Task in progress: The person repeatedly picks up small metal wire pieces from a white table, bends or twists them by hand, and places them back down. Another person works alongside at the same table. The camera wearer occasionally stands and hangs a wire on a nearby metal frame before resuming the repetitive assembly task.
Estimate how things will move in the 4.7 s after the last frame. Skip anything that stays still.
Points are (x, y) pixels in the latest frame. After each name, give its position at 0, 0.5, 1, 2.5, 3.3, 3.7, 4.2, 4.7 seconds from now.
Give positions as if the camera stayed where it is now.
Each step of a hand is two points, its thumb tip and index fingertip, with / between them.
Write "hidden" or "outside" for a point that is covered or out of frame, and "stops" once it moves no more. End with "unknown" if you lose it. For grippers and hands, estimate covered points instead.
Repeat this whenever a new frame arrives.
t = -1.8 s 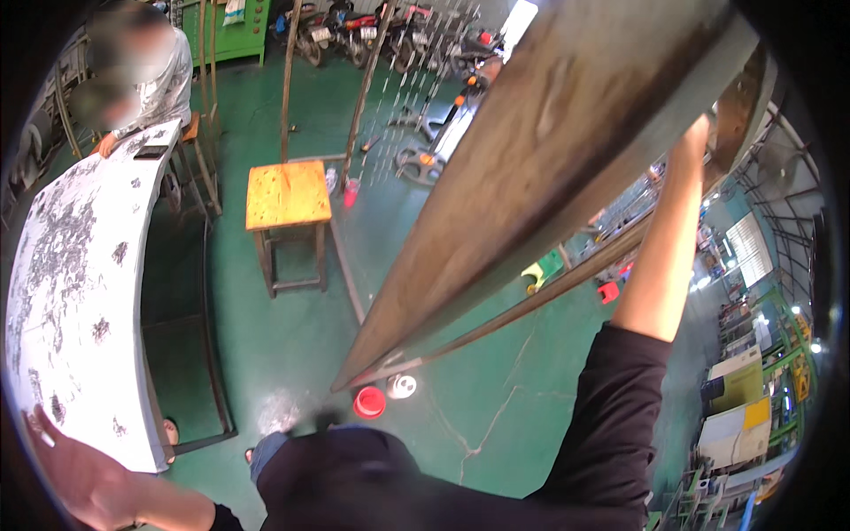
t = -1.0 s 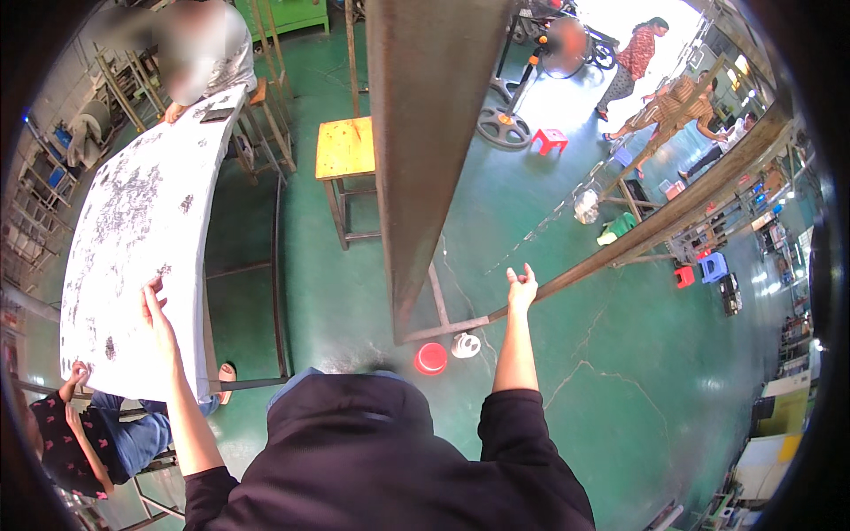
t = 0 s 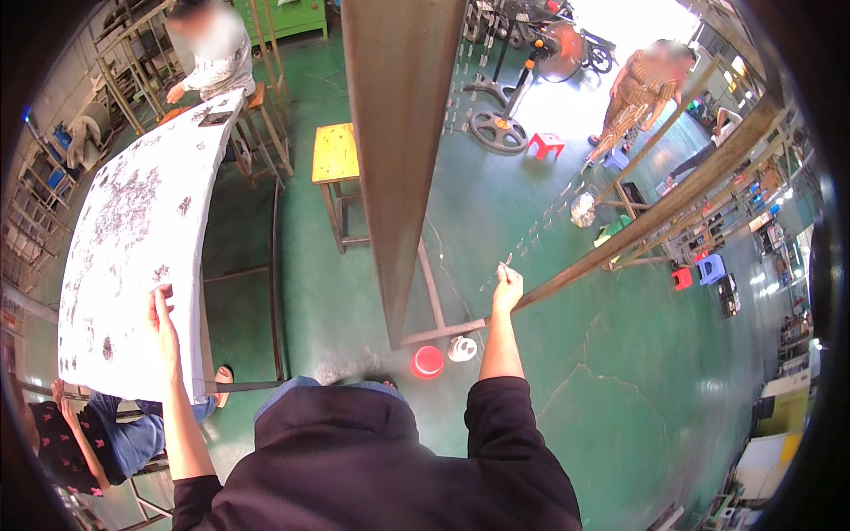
chain of metal links and wire hooks: (527, 242) (530, 254) hidden (160, 271) (117, 414) (118, 427) stops
flat silver metal link: hidden hidden hidden (156, 312) (109, 398) (111, 421) (118, 422) (120, 434)
left hand: (157, 293)/(168, 286) (182, 313)/(193, 308) (139, 364)/(148, 361) (157, 317)/(154, 318) (107, 400)/(109, 395) (110, 425)/(111, 421) (117, 427)/(116, 424) (123, 437)/(119, 435)
right hand: (498, 267)/(502, 265) (514, 294)/(517, 294) (505, 338)/(509, 332) (157, 257)/(158, 253) (120, 415)/(116, 412) (122, 428)/(121, 425) (124, 428)/(124, 426) (168, 278)/(169, 259)

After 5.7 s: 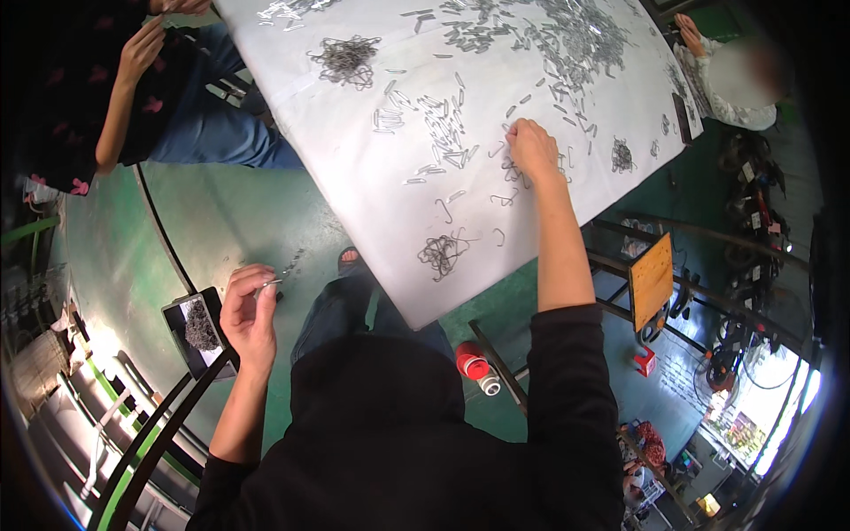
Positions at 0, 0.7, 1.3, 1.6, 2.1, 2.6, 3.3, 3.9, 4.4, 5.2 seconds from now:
chain of metal links and wire hooks: (284, 271) (282, 268) (284, 246) (296, 232) (287, 242) (322, 265) (328, 299) (342, 307) (340, 307) (326, 298)
bent wire hook: hidden (525, 199) (600, 183) (572, 200) hidden hidden hidden hidden hidden hidden
bent wire hook: hidden hidden hidden hidden (499, 164) (453, 206) (339, 289) (343, 317) hidden hidden
flat silver metal link: hidden hidden hidden hidden hidden (414, 181) (414, 181) (420, 177) (374, 212) (325, 295)
left hand: (272, 287)/(269, 281) (263, 283)/(262, 278) (248, 260)/(251, 253) (242, 252)/(242, 242) (260, 252)/(258, 244) (312, 272)/(310, 265) (323, 299)/(324, 291) (419, 179)/(416, 169) (370, 218)/(374, 211) (318, 294)/(322, 288)
right hand: (511, 137)/(517, 134) (530, 200)/(533, 200) (601, 182)/(600, 185) (575, 204)/(574, 205) (503, 161)/(506, 161) (458, 211)/(459, 210) (334, 300)/(337, 296) (345, 318)/(349, 317) (348, 312)/(352, 310) (329, 303)/(335, 299)

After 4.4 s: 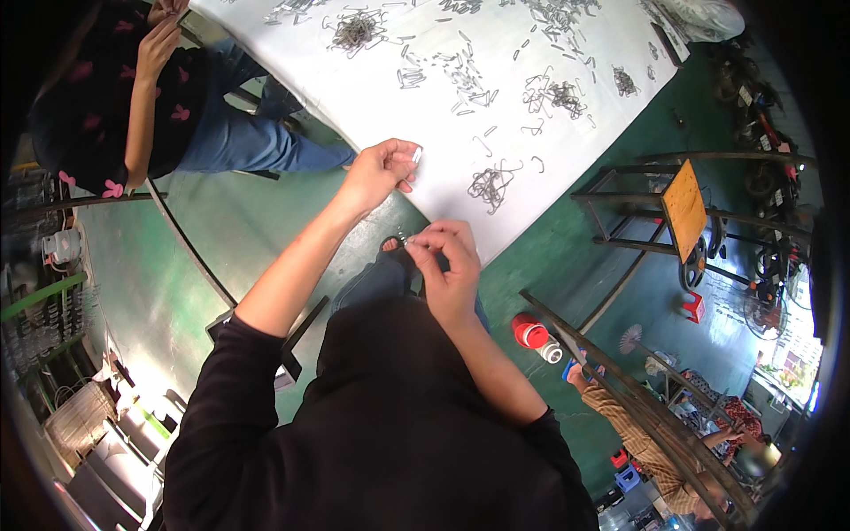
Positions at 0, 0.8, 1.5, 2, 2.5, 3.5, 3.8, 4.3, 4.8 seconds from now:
chain of metal links and wire hooks: (404, 240) (388, 234) (379, 215) (385, 233) (394, 239) (410, 231) (402, 235) (394, 243) (383, 230)
flat silver metal link: (417, 155) (388, 227) (373, 227) hidden hidden hidden hidden hidden hidden
bent wire hook: hidden hidden (527, 106) (469, 157) (396, 234) hidden hidden hidden hidden
flat silver metal link: hidden hidden hidden hidden hidden (455, 103) (426, 148) (397, 227) (382, 223)
left hand: (415, 161)/(417, 157) (380, 229)/(383, 224) (370, 237)/(369, 228) (380, 242)/(378, 232) (387, 243)/(389, 235) (452, 111)/(449, 108) (420, 156)/(423, 151) (387, 231)/(393, 225) (374, 229)/(379, 223)
right hand: (412, 245)/(417, 241) (392, 240)/(397, 234) (530, 106)/(536, 108) (467, 165)/(466, 163) (402, 234)/(402, 229) (406, 253)/(410, 250) (406, 244)/(413, 241) (396, 246)/(404, 242) (385, 241)/(391, 235)

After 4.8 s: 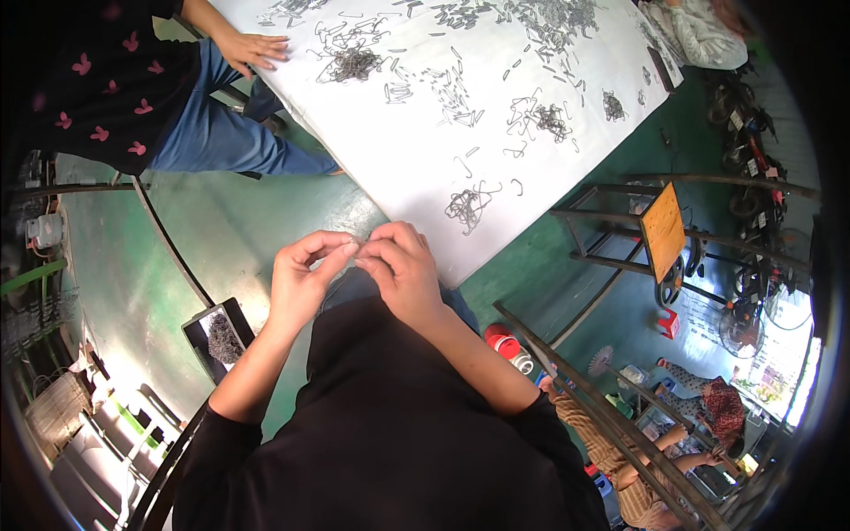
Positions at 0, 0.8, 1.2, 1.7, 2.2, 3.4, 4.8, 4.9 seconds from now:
chain of metal links and wire hooks: (359, 250) (355, 233) (357, 238) (372, 246) (376, 253) (379, 255) (358, 237) (362, 242)
bent wire hook: hidden (506, 128) (482, 166) (379, 250) (377, 249) hidden hidden hidden
flat silver metal link: hidden hidden hidden hidden hidden (401, 209) (362, 245) (361, 241)
bent wire hook: hidden hidden hidden hidden hidden hidden (485, 111) (467, 141)
left hand: (350, 248)/(355, 242) (349, 246)/(352, 236) (350, 247)/(353, 237) (362, 257)/(365, 245) (369, 259)/(372, 246) (392, 212)/(399, 207) (357, 255)/(357, 244) (357, 251)/(358, 240)
right hand: (360, 260)/(366, 255) (508, 128)/(515, 133) (483, 159)/(484, 160) (393, 245)/(387, 235) (380, 252)/(384, 248) (387, 262)/(391, 260) (481, 108)/(484, 107) (466, 133)/(467, 131)

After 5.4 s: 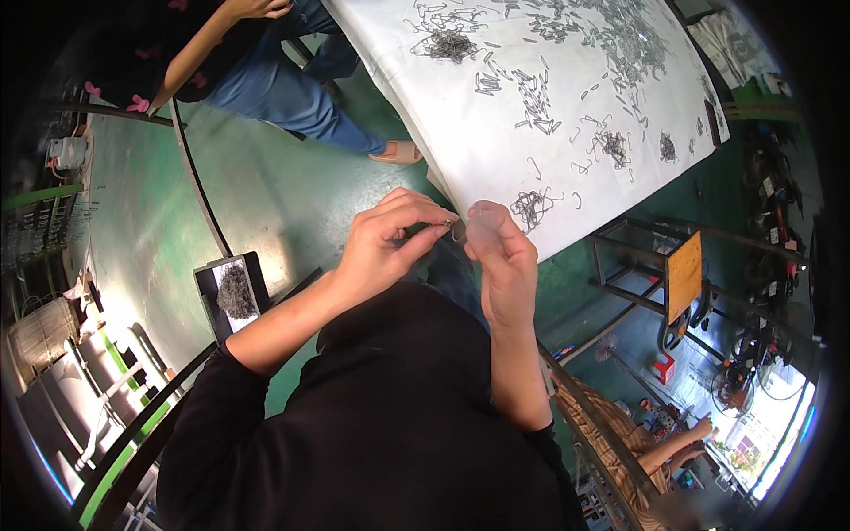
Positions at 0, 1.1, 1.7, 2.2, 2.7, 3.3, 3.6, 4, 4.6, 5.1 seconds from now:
chain of metal links and wire hooks: (449, 227) (473, 226) (466, 229) (469, 220) (461, 214) (463, 226) (463, 233) (461, 221) (467, 234) (444, 240)
flat silver metal link: hidden (506, 115) (477, 210) (468, 218) (459, 225) hidden hidden hidden hidden hidden
bent wire hook: hidden hidden hidden hidden (562, 135) (478, 233) (467, 231) hidden hidden hidden
left hand: (439, 230)/(450, 218) (508, 129)/(502, 123) (471, 210)/(472, 201) (463, 222)/(464, 216) (457, 231)/(455, 223) (452, 229)/(457, 217) (452, 233)/(453, 205) (467, 160)/(470, 150) (533, 125)/(532, 122) (535, 122)/(535, 121)
right hand: (473, 226)/(467, 213) (471, 247)/(478, 243) (470, 232)/(476, 230) (490, 217)/(497, 208) (562, 135)/(569, 141) (490, 230)/(488, 222) (479, 225)/(481, 219) (467, 236)/(478, 235) (457, 257)/(463, 252) (436, 256)/(444, 253)

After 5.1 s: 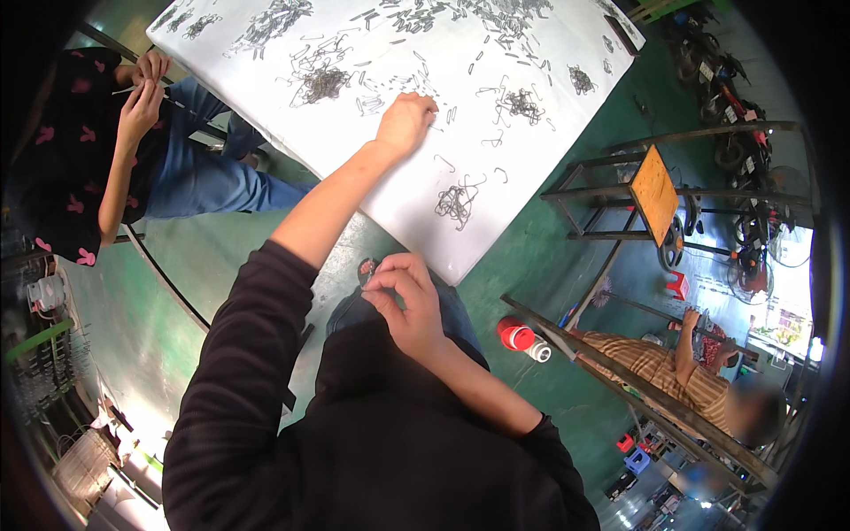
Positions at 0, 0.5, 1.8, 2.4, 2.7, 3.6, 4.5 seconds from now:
chain of metal links and wire hooks: (368, 275) (352, 285) (354, 242) (343, 261) (341, 258) (338, 244) (344, 258)
flat silver metal link: (433, 110) (349, 251) (341, 265) hidden hidden hidden hidden
bent wire hook: hidden hidden (503, 144) (516, 158) stops
left hand: (431, 119)/(430, 117) (347, 260)/(347, 250) (344, 272)/(339, 266) (339, 271)/(334, 264) (335, 270)/(330, 264) (332, 257)/(327, 249) (339, 267)/(334, 260)
right hand: (367, 292)/(372, 287) (356, 290)/(364, 286) (508, 145)/(506, 140) (520, 150)/(517, 152) (526, 156)/(521, 156) (524, 168)/(524, 158) (523, 160)/(522, 158)

